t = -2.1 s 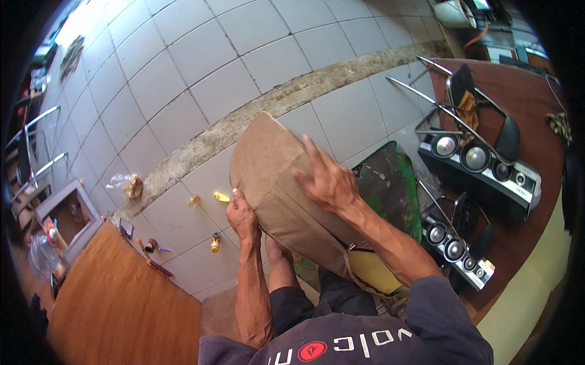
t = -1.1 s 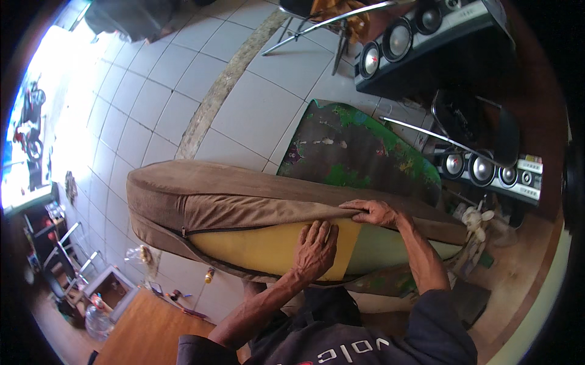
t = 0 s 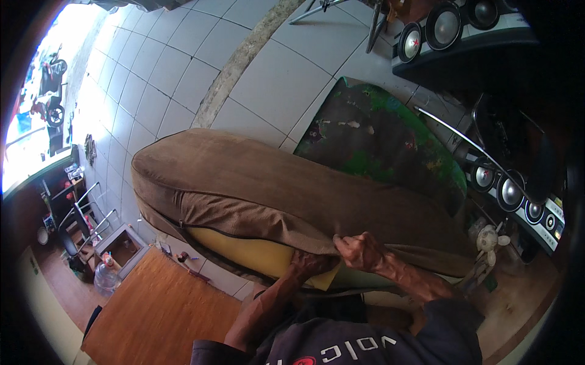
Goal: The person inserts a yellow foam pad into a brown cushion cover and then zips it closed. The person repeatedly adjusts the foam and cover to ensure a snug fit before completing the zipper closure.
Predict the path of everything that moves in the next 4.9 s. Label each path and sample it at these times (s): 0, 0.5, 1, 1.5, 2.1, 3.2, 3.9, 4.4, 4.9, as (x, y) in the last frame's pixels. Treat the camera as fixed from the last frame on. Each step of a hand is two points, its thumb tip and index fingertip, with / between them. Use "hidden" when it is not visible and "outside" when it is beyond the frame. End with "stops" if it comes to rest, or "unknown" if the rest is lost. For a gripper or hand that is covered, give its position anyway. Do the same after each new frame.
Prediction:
brown zippered cushion cover: (297, 212) (285, 210) (257, 206) (256, 202) (208, 204) (236, 200) (248, 186) (249, 186) (235, 198)
yellow foam pad: (267, 258) (287, 255) (279, 252) (276, 257) (246, 239) (319, 262) (317, 235) (328, 235) (323, 253)
left hand: (334, 261)/(334, 245) (286, 242)/(276, 230) (277, 238)/(282, 223) (283, 243)/(286, 235) (303, 240)/(303, 227) (316, 236)/(308, 224) (273, 248)/(292, 245) (288, 237)/(297, 247) (296, 227)/(299, 234)
right hand: (348, 250)/(339, 240) (350, 238)/(341, 222) (317, 279)/(300, 271) (286, 234)/(285, 224) (247, 264)/(244, 249) (264, 222)/(261, 217) (312, 235)/(296, 223) (319, 243)/(304, 232) (253, 215)/(239, 209)

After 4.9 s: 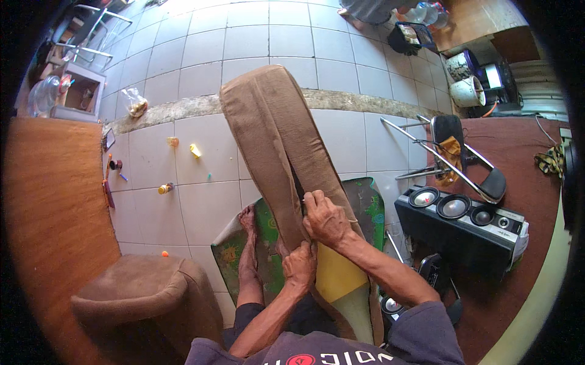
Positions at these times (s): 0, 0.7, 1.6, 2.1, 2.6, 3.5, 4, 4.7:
brown zippered cushion cover: (297, 187) (301, 190) (299, 192) (260, 96) (256, 87) (297, 123) (283, 123) (263, 93)
yellow foam pad: (338, 274) (342, 269) (343, 275) (290, 160) (263, 134) (266, 135) (248, 123) (266, 142)
left hand: (316, 245)/(306, 251) (326, 247)/(317, 252) (279, 182)/(257, 175) (216, 56)/(204, 58) (287, 163)/(298, 148) (284, 170)/(297, 149) (279, 174)/(278, 163) (283, 121)/(292, 111)
right hand: (312, 212)/(311, 200) (327, 216)/(329, 213) (330, 177)/(331, 169) (271, 57)/(283, 52) (304, 162)/(322, 140) (313, 161)/(316, 153) (304, 171)/(311, 147) (301, 187)/(299, 154)

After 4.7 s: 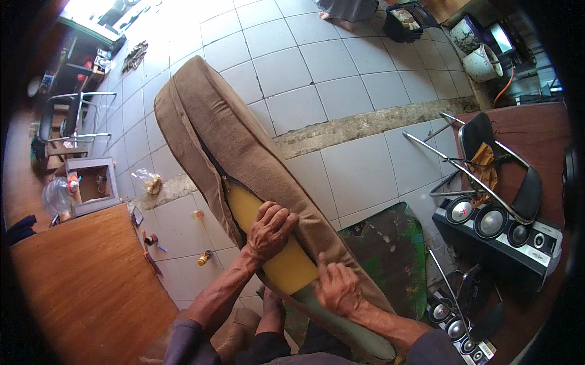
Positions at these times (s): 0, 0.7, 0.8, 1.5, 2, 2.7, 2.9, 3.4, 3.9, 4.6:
brown zippered cushion cover: (261, 196) (249, 174) (247, 174) (245, 176) (252, 170) (247, 185) (249, 189) (254, 192) (272, 194) (272, 192)
yellow foam pad: (279, 255) (266, 254) (264, 254) (270, 259) (290, 257) (288, 265) (288, 267) (302, 270) (312, 256) (322, 256)
left hand: (290, 225)/(296, 215) (304, 225)/(304, 217) (304, 228)/(304, 220) (304, 251)/(287, 247) (319, 236)/(306, 236) (314, 232)/(305, 232) (314, 235)/(305, 234) (304, 265)/(308, 259) (274, 255)/(273, 255) (273, 251)/(289, 266)
right hand: (323, 283)/(314, 259) (270, 234)/(279, 219) (267, 236)/(277, 222) (270, 247)/(280, 237) (307, 267)/(318, 260) (240, 175)/(240, 166) (239, 177)/(242, 170) (271, 221)/(271, 216) (297, 253)/(284, 236) (288, 260)/(282, 238)

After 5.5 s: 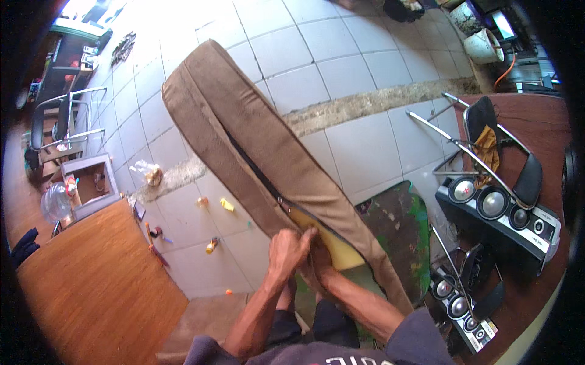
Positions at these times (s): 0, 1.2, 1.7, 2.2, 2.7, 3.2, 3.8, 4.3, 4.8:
brown zippered cushion cover: (274, 182) (282, 152) (273, 137) (245, 127) (258, 118) (256, 103) (288, 94) (299, 103) (302, 107)
yellow foam pad: (336, 248) (352, 241) (351, 232) (320, 233) (320, 208) hidden hidden hidden hidden
left hand: (315, 230)/(296, 248) (328, 241)/(330, 242) (336, 227)/(330, 239) (180, 101)/(184, 113) (188, 76)/(196, 95) (210, 75)/(210, 74) (230, 100)/(228, 100) (266, 147)/(275, 147) (275, 197)/(278, 197)
right hand: (297, 243)/(292, 231) (317, 244)/(321, 238) (309, 227)/(313, 223) (255, 75)/(270, 63) (209, 50)/(236, 48) (201, 59)/(216, 41) (217, 70)/(220, 46) (261, 138)/(254, 130) (319, 206)/(318, 206)

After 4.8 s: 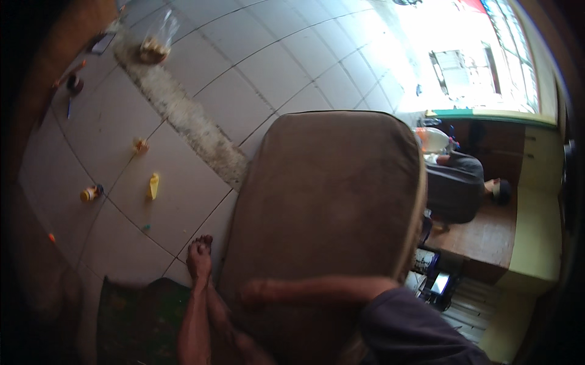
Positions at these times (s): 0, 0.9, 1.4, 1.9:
brown zippered cushion cover: (324, 224) (353, 253) (343, 260) (328, 261)
left hand: (204, 243)/(203, 243) (318, 331)/(307, 311) (306, 357)/(302, 359) (269, 350)/(258, 345)
right hand: (246, 300)/(240, 296) (348, 322)/(360, 305) (331, 323)/(334, 317) (315, 346)/(314, 339)

